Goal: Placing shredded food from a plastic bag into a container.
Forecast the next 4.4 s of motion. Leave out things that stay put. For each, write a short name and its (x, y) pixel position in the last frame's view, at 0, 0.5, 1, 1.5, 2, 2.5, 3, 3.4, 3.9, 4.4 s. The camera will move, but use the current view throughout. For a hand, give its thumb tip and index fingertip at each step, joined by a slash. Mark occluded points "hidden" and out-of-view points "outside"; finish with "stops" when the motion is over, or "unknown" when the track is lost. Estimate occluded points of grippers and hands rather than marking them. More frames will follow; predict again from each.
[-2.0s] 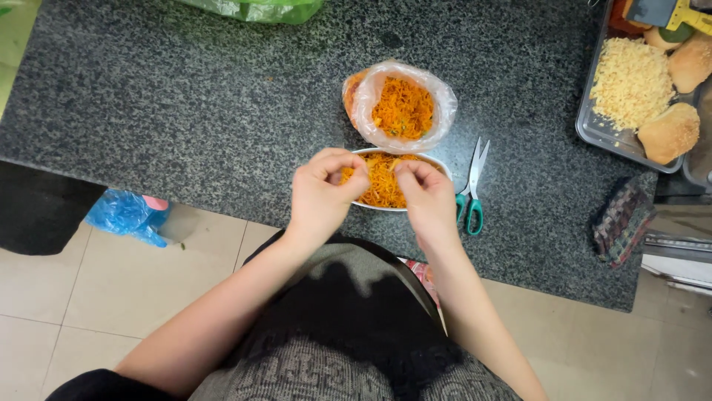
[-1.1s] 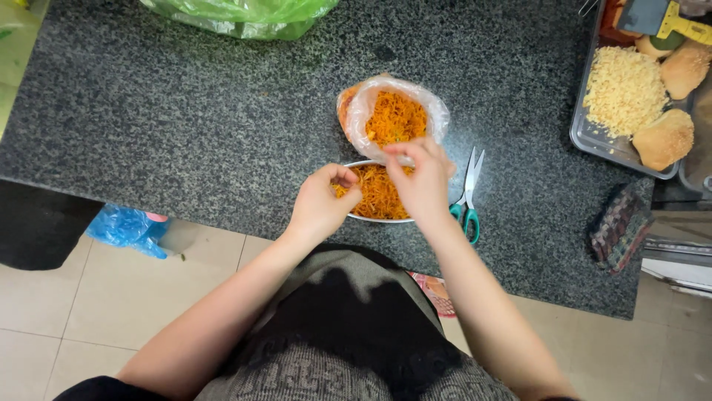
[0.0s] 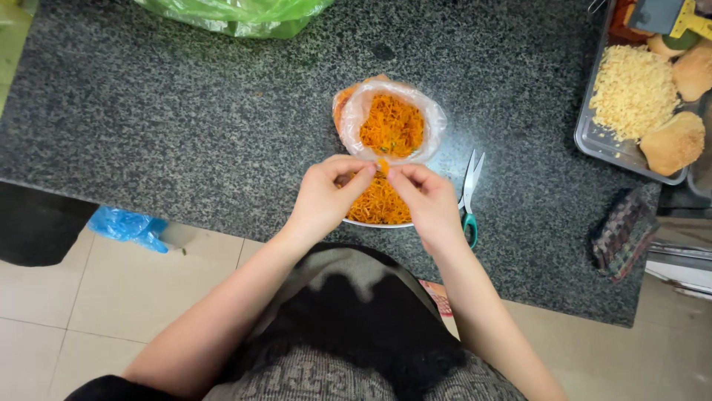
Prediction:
clump of orange shredded food: (383, 167) (380, 171) (362, 163) (378, 175) (357, 158) (382, 176) (371, 165) (378, 172) (374, 171) (386, 173)
left hand: (369, 176)/(374, 169) (373, 180)/(373, 170) (360, 167)/(360, 161) (372, 185)/(370, 174) (352, 161)/(355, 152) (376, 183)/(374, 174) (365, 169)/(369, 162) (370, 180)/(369, 171) (365, 174)/(371, 168) (380, 186)/(378, 175)
right hand: (386, 173)/(384, 177) (383, 183)/(383, 176) (392, 187)/(395, 184) (383, 182)/(383, 176) (397, 181)/(394, 178) (384, 182)/(385, 179) (396, 182)/(392, 182) (384, 181)/(383, 171) (396, 178)/(391, 175) (392, 179)/(389, 174)

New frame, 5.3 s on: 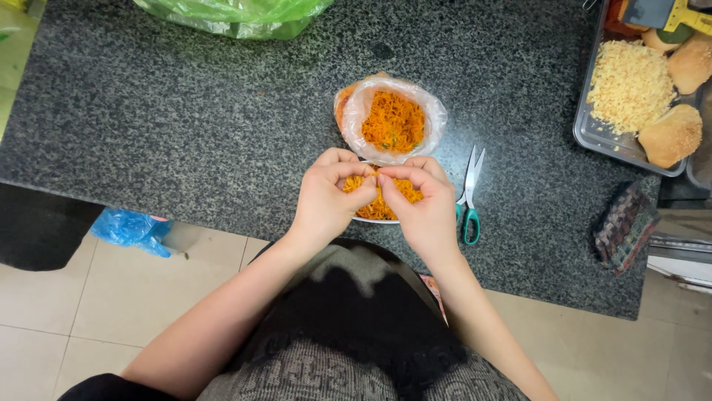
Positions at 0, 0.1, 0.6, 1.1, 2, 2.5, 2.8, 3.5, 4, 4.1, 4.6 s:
clump of orange shredded food: (375, 174) (375, 174) (359, 164) (375, 172) (378, 171) (380, 175) (375, 170) (376, 173) (381, 176) stops
left hand: (372, 185)/(373, 180) (372, 186)/(372, 180) (358, 171)/(360, 165) (369, 181)/(368, 174) (373, 182)/(371, 175) (377, 185)/(375, 178) (367, 178)/(368, 172) (372, 184)/(369, 177) stops
right hand: (381, 180)/(380, 173) (381, 180)/(381, 175) (395, 182)/(393, 180) (380, 181)/(380, 173) (383, 177)/(381, 175) (386, 181)/(384, 180) (394, 183)/(391, 186) (380, 178)/(378, 177) (384, 181)/(382, 182) stops

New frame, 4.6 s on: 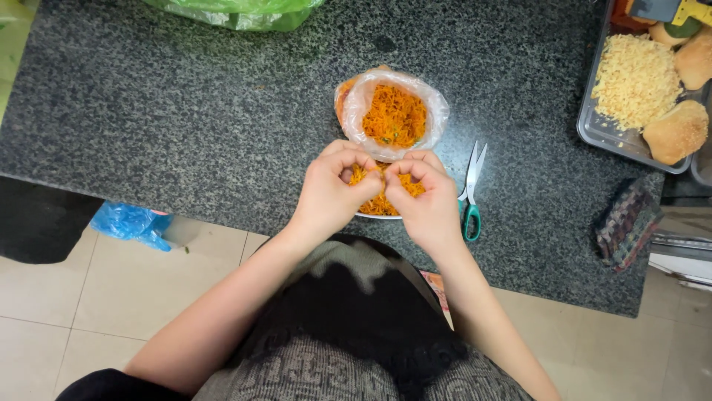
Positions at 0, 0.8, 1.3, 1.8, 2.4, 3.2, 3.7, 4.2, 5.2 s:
right hand: (387, 177)/(387, 177) (394, 181)/(399, 174) (380, 178)/(380, 170) (379, 181)/(379, 166) (382, 190)/(392, 176) (382, 180)/(383, 178) (409, 174)/(407, 172) (387, 177)/(385, 177) (386, 183)/(388, 177)

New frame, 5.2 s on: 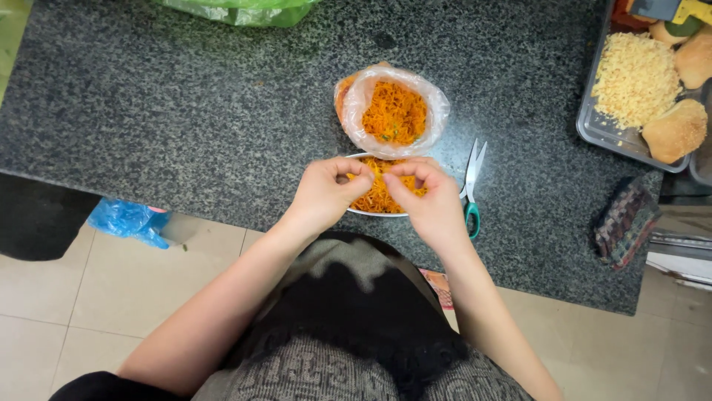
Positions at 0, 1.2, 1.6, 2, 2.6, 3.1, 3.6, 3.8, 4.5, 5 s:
clump of orange shredded food: hidden hidden (381, 95) (389, 110) (410, 132) (394, 168) (385, 159) (391, 165) (394, 177) (385, 181)
left hand: (372, 182)/(373, 178) (345, 181)/(339, 171) (325, 184)/(323, 175) (376, 127)/(371, 102) (403, 138)/(403, 129) (389, 174)/(387, 169) (377, 168)/(379, 165) (382, 171)/(382, 168) (392, 180)/(390, 179) (370, 185)/(363, 182)
right hand: (388, 181)/(390, 175) (398, 99)/(390, 87) (389, 96)/(390, 97) (390, 115)/(393, 110) (416, 140)/(412, 134) (399, 176)/(400, 167) (418, 172)/(419, 173) (412, 177)/(410, 169) (396, 172)/(399, 182) (399, 181)/(402, 174)

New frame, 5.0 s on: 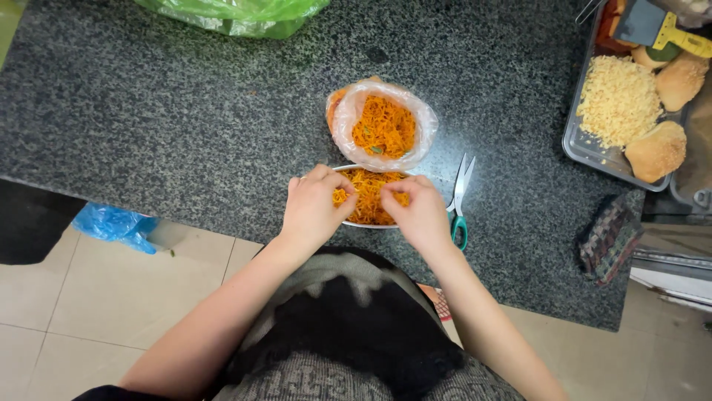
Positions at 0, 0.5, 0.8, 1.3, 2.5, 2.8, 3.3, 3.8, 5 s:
clump of orange shredded food: hidden (387, 119) (388, 122) (384, 141) (393, 153) (415, 155) (406, 163) (387, 167) (373, 179)
left hand: (354, 199)/(347, 196) (349, 195)/(346, 189) (345, 194)/(345, 188) (373, 148)/(372, 147) (383, 162)/(379, 156) (356, 171)/(356, 169) (373, 136)/(373, 140) (381, 174)/(383, 162) (365, 186)/(365, 184)
right hand: (382, 196)/(386, 189) (393, 126)/(392, 119) (395, 120)/(398, 118) (396, 137)/(390, 138) (403, 157)/(399, 161) (426, 159)/(420, 161) (418, 162)/(408, 167) (397, 165)/(393, 183) (380, 184)/(380, 176)

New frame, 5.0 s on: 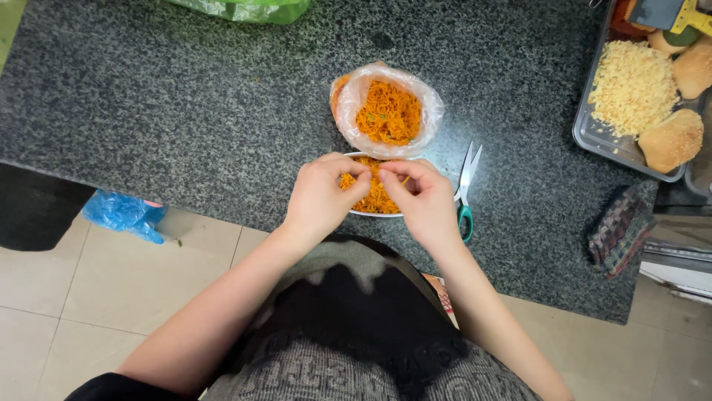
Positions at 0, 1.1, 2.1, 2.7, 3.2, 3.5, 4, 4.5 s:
right hand: (382, 176)/(382, 168) (391, 178)/(391, 178) (375, 175)/(369, 176) (373, 182)/(371, 177) (390, 180)/(388, 172) (375, 181)/(375, 174) (373, 180)/(371, 177) (387, 178)/(383, 176)

